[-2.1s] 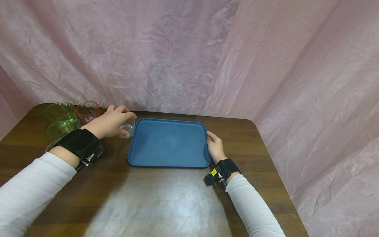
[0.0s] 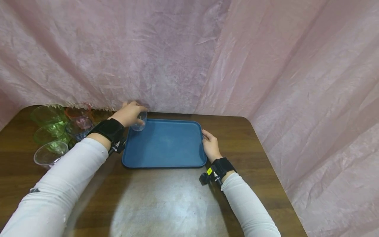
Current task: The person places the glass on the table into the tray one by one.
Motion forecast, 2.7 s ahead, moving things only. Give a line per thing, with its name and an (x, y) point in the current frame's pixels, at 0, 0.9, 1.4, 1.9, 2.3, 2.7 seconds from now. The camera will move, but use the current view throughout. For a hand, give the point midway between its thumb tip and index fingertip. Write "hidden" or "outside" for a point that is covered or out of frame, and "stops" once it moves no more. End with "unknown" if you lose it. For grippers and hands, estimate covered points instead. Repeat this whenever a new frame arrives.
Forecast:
left hand: (144, 118) (145, 116) (145, 116) (145, 116) (138, 114) (124, 111)

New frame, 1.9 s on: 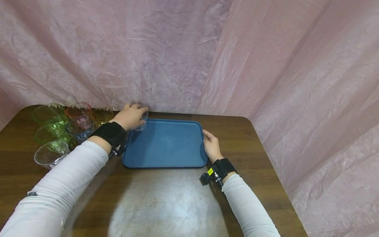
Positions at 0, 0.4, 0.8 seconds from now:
left hand: (145, 116) (139, 114) (125, 111)

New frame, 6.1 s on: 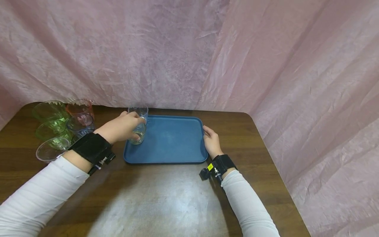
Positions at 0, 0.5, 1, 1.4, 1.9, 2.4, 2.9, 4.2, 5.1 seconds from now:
left hand: (142, 131) (141, 130) (142, 129) (142, 129) (141, 129) (141, 129) (124, 125) (94, 137) (94, 139)

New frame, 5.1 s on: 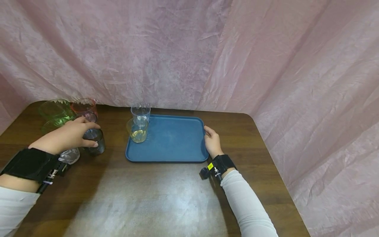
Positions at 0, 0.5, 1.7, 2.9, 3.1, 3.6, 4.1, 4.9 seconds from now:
dark gray glass: (94, 142) (95, 142) (100, 138) (129, 142) (132, 142) (134, 145) stops
left hand: (98, 137) (100, 137) (106, 138) (133, 143) (136, 144) (139, 146) (140, 144) (141, 143)

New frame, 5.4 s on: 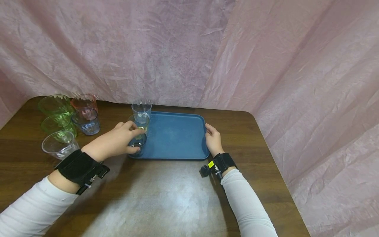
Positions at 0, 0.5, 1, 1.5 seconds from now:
left hand: (142, 141) (142, 141) (140, 141) (121, 135)

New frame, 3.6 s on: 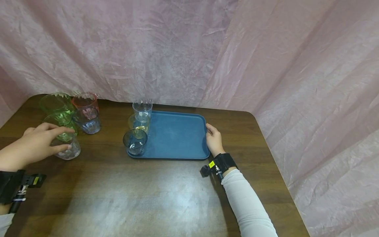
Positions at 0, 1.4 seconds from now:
left hand: (73, 139) (79, 144)

